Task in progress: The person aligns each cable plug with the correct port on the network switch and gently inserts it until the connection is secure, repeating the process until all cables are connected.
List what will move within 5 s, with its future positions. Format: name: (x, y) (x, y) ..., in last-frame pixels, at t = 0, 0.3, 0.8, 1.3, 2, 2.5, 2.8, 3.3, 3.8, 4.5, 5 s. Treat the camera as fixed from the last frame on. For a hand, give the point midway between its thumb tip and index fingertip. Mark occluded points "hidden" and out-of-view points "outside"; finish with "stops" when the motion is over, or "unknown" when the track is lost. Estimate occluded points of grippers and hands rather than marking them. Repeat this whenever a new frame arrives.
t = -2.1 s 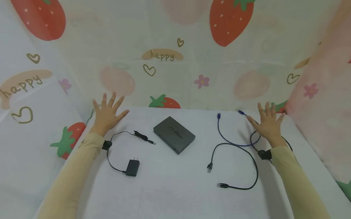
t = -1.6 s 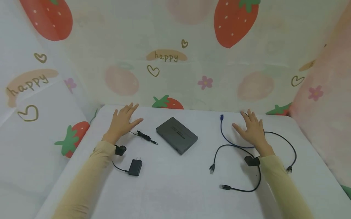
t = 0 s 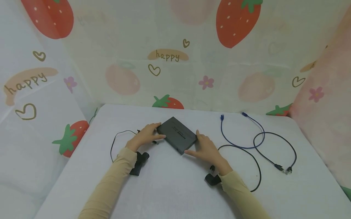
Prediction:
dark gray network switch: (177, 135) (177, 135) (176, 135) (178, 134) (183, 132) (184, 132) (185, 132) (185, 132) (184, 131) stops
left hand: (162, 128) (163, 128) (163, 129) (165, 128) (168, 129) (172, 129) (173, 129) (174, 128) (174, 128) (166, 124) (155, 133)
right hand: (188, 139) (186, 140) (186, 140) (189, 138) (194, 134) (195, 132) (195, 134) (193, 137) stops

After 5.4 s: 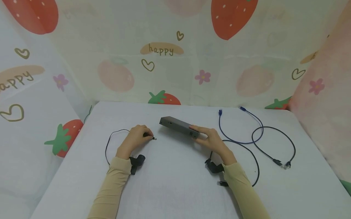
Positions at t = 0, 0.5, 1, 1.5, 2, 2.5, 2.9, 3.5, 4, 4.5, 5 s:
black power adapter with cord: (108, 142) (107, 143) (109, 145) (112, 145) (114, 147) (117, 147) (118, 146) (122, 147) (126, 146) (129, 147) (130, 148)
left hand: (152, 135) (153, 134) (157, 133) (160, 132) (163, 132) (167, 133) (170, 133) (176, 135) (179, 136) (183, 137) (186, 136)

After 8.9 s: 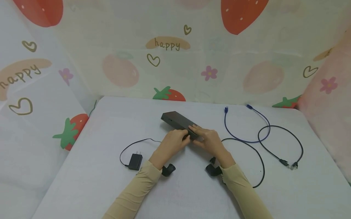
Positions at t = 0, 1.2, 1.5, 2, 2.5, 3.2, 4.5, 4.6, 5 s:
dark gray network switch: (181, 123) (183, 124) (181, 124) (182, 125) (181, 125) (181, 124) (189, 134) (189, 134) (188, 130)
black power adapter with cord: (134, 142) (122, 144) stops
left hand: (185, 136) (176, 125) (166, 116) (164, 115) (167, 117) (165, 116) (174, 119) (173, 118) (172, 116)
right hand: (188, 132) (188, 132) (188, 132) (188, 133) (186, 134) (187, 132) (192, 128) stops

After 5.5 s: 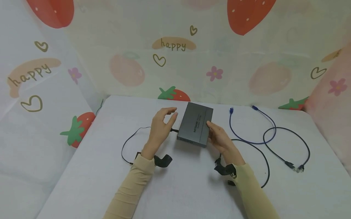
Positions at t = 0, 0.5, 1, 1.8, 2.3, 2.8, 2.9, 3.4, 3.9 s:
dark gray network switch: (195, 124) (198, 120) (195, 121) (189, 123) (187, 125) stops
left hand: (174, 111) (173, 123) (180, 119) (173, 119) stops
right hand: (201, 122) (203, 120) (198, 122) (193, 124) (196, 127) (202, 128) (205, 127) (210, 139) (213, 150)

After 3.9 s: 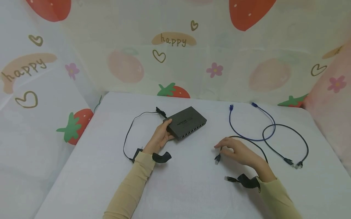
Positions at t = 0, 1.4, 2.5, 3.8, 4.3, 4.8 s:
black ethernet cable: (263, 153) (205, 198) (178, 162) (176, 160) (178, 175) (218, 190)
left hand: (171, 119) (168, 120) (170, 121) (176, 130) stops
right hand: (213, 147) (196, 134) (195, 126) (191, 125) (192, 133) (220, 140)

